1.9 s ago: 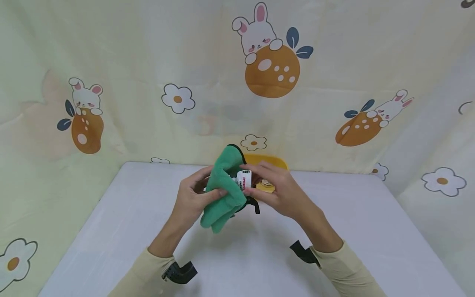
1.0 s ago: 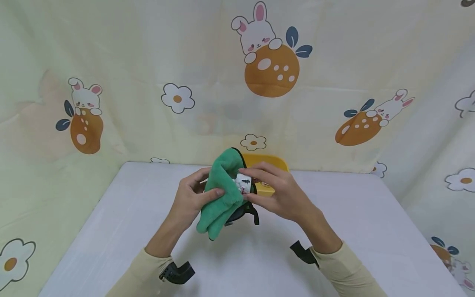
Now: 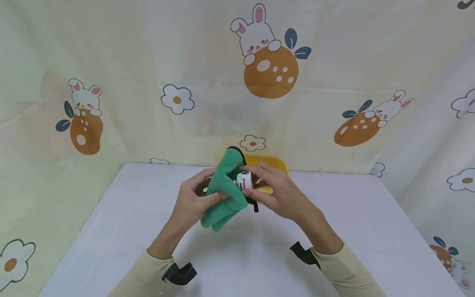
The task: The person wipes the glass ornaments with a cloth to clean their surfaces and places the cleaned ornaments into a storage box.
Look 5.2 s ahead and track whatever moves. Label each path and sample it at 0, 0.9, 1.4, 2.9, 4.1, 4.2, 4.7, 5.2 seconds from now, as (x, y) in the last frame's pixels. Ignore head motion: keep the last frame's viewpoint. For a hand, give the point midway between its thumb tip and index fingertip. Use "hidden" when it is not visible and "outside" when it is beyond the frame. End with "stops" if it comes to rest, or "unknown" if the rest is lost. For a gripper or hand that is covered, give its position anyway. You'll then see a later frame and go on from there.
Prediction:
glass ornament with white base: (242, 181) (242, 182) (243, 177) (243, 170) (238, 175) stops
left hand: (234, 181) (234, 181) (233, 181) (226, 173) (232, 177) stops
right hand: (250, 182) (251, 184) (254, 176) (253, 169) (249, 180) stops

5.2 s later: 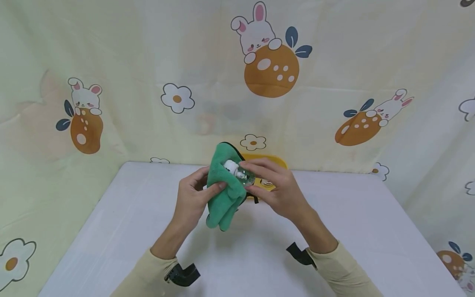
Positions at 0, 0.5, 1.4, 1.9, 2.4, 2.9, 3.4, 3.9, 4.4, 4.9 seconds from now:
green cloth with black trim: (225, 187) (224, 190) (225, 189) (225, 191) (224, 195) (224, 193) (210, 195) (193, 199) (178, 203) (165, 204)
left hand: (233, 176) (234, 176) (234, 178) (234, 179) (236, 182) (233, 181) (217, 182) (200, 185) (185, 189) (174, 189)
right hand: (251, 178) (251, 183) (251, 179) (250, 185) (252, 184) (255, 174) (256, 170) (253, 168) (249, 170) (247, 171)

